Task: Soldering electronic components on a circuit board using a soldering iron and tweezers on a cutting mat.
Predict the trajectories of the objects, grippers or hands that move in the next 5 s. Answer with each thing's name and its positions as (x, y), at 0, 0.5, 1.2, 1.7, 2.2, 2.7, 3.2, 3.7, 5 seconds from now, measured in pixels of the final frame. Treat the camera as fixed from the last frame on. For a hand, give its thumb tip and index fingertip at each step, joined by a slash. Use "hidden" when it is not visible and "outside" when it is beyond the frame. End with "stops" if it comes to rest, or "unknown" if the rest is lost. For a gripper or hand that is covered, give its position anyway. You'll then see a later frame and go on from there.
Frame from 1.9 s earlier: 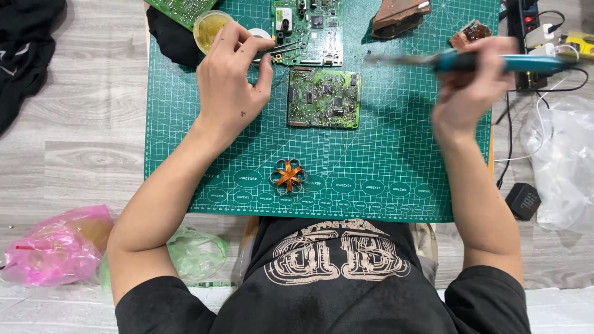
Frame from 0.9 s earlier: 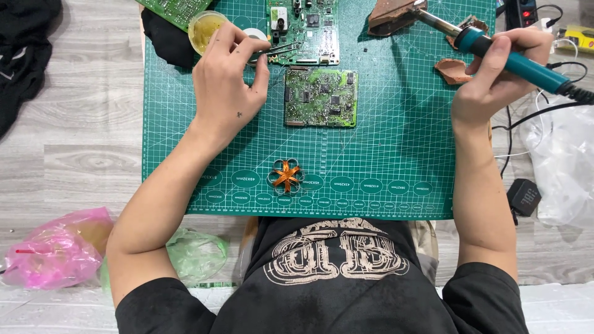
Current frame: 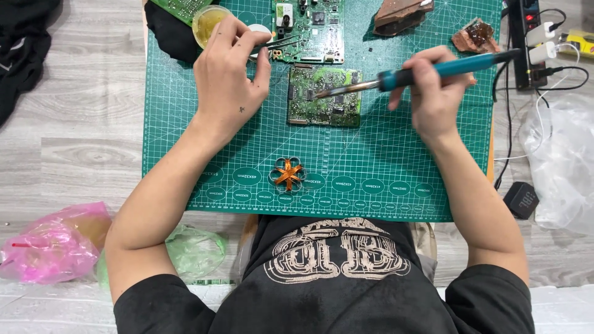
teal soldering iron: (399, 79) (376, 87) (378, 85) (389, 86) (372, 94) stops
right hand: (416, 62)/(412, 66) (387, 75)/(384, 75) (389, 73)/(386, 73) (404, 67)/(399, 74) (382, 81)/(379, 81) stops

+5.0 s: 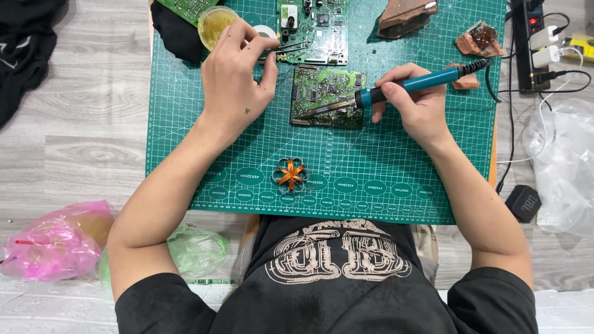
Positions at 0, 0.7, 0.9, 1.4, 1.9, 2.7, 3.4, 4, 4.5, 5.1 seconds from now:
teal soldering iron: (374, 96) (377, 95) (391, 83) (381, 81) (383, 80) (383, 76) (383, 75) (437, 63) (417, 66) (419, 66)
right hand: (384, 85)/(380, 82) (386, 83)/(383, 81) (404, 68)/(399, 70) (393, 72)/(391, 69) (396, 70)/(393, 68) (395, 69)/(393, 66) (392, 73)/(393, 64) (469, 42)/(457, 55) (442, 45)/(434, 57) (443, 44)/(436, 57)

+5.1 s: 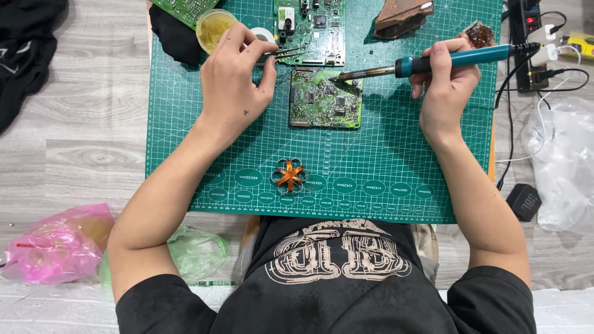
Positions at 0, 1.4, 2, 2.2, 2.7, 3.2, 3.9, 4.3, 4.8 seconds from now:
teal soldering iron: (416, 66) (419, 65) (419, 64) (420, 64) (420, 65) (428, 65) (427, 65) (432, 64) (432, 64)
right hand: (439, 44)/(433, 56) (442, 43)/(437, 55) (441, 44)/(437, 54) (444, 43)/(439, 54) (442, 43)/(438, 55) (455, 42)/(448, 55) (452, 42)/(448, 53) (462, 39)/(454, 54) (461, 39)/(454, 54)

